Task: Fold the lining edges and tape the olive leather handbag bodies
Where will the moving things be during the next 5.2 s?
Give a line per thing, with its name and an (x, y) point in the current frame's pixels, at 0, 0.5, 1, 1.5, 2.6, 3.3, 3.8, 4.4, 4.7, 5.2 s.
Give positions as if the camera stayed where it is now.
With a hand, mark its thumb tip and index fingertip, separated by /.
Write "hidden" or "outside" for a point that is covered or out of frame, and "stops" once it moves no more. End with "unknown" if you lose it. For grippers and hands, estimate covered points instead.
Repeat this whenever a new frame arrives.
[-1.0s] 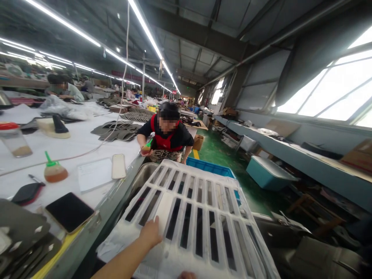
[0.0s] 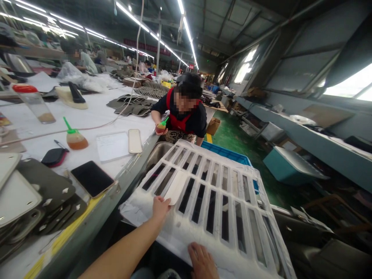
olive bag lining with cream base: (176, 188) (173, 187) (174, 188) (174, 188) (177, 194) (200, 178) (197, 198) (220, 245) (208, 272) (195, 259)
left hand: (169, 198)/(164, 196) (168, 202)/(159, 194) (168, 197)/(171, 203) (170, 198)/(169, 205) (175, 213)/(177, 214) (191, 203)/(193, 208) (186, 237)/(183, 243) (173, 256)/(171, 228) (182, 243)/(180, 207) (182, 240)/(180, 243)
right hand: (196, 268)/(187, 247) (200, 262)/(187, 246) (201, 267)/(187, 247) (199, 260)/(185, 241) (192, 242)/(180, 228) (199, 237)/(207, 212) (229, 213)/(232, 201) (231, 250)/(219, 218) (225, 262)/(215, 209) (216, 277)/(213, 209)

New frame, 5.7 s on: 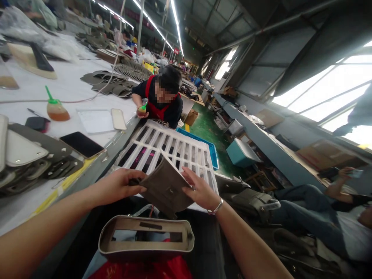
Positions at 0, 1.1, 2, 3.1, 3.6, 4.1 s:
olive bag lining with cream base: (167, 187) (156, 229) (137, 238) (144, 234) (147, 237) (147, 234)
olive leather handbag body: (146, 237) hidden (135, 256) (141, 240) (143, 242) (143, 238)
right hand: (185, 188)/(182, 168) (177, 252)/(170, 210) (158, 257)/(148, 233) (183, 233)/(175, 212) (195, 237)/(193, 227) (194, 243)/(183, 226)

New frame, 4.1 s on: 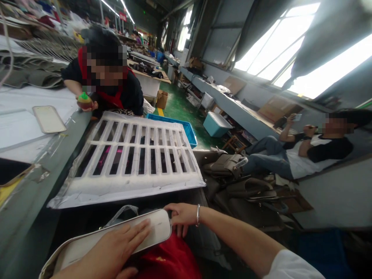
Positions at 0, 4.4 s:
olive bag lining with cream base: (112, 242) (121, 237)
olive leather handbag body: (109, 247) (121, 247)
left hand: (130, 270)/(152, 229) (50, 250)/outside
right hand: (171, 226)/(160, 213) (166, 216)/(171, 226)

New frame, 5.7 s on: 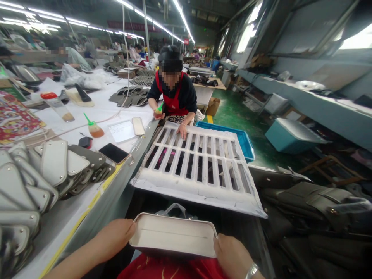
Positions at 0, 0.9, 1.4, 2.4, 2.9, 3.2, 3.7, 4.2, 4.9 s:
olive bag lining with cream base: (174, 236) (173, 236) (174, 234) (174, 236) (173, 234) (174, 235) (173, 235) (166, 238) (161, 236)
olive leather handbag body: (173, 246) (172, 249) (173, 245) (174, 240) (173, 238) (174, 239) (173, 249) (166, 255) (162, 242)
left hand: (136, 222)/(130, 236) (133, 225)/(129, 236) (138, 222)/(132, 236) (133, 227)/(126, 238) (133, 221)/(129, 238) (139, 224)/(126, 238) (142, 225)/(134, 231) (140, 225)/(131, 229) (197, 262)/(206, 249)

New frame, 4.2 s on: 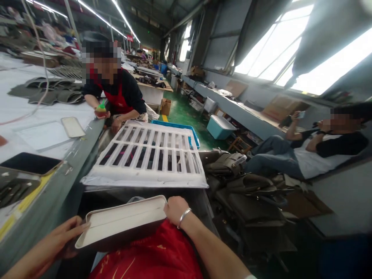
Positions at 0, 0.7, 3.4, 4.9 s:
olive bag lining with cream base: (123, 221) (117, 221) (130, 212) (140, 221)
olive leather handbag body: (125, 234) (119, 226) (131, 215) (137, 218)
left hand: (91, 222)/(80, 233) (153, 224)/(160, 213) (96, 215)/(95, 210) unknown
right hand: (167, 205)/(170, 209) (165, 205)/(167, 210) (164, 203)/(169, 204) (157, 202)/(152, 201)

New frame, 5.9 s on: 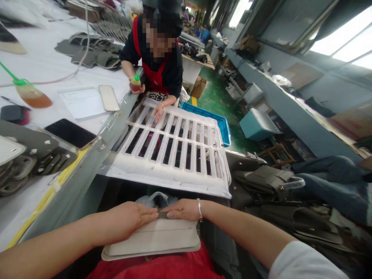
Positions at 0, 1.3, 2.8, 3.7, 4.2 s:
olive leather handbag body: (152, 232) (154, 231) (153, 242) (148, 248) (149, 237)
right hand: (168, 217)/(158, 216) (143, 219)/(133, 216) (200, 256)/(197, 256) (190, 242)/(181, 263) (184, 237)/(174, 254)

